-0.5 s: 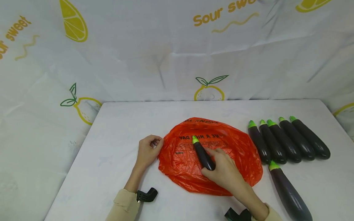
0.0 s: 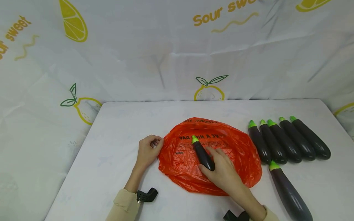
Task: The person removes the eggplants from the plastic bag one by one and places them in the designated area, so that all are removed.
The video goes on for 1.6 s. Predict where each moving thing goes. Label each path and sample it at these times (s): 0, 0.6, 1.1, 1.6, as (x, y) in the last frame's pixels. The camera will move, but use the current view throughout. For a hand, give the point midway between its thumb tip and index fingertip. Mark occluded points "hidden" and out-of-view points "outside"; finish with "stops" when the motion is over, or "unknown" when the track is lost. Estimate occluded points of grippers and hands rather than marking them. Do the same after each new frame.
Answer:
dark purple eggplant with green stem: (204, 155) (210, 157) (240, 167) (268, 179)
right hand: (207, 158) (212, 161) (242, 171) (268, 182)

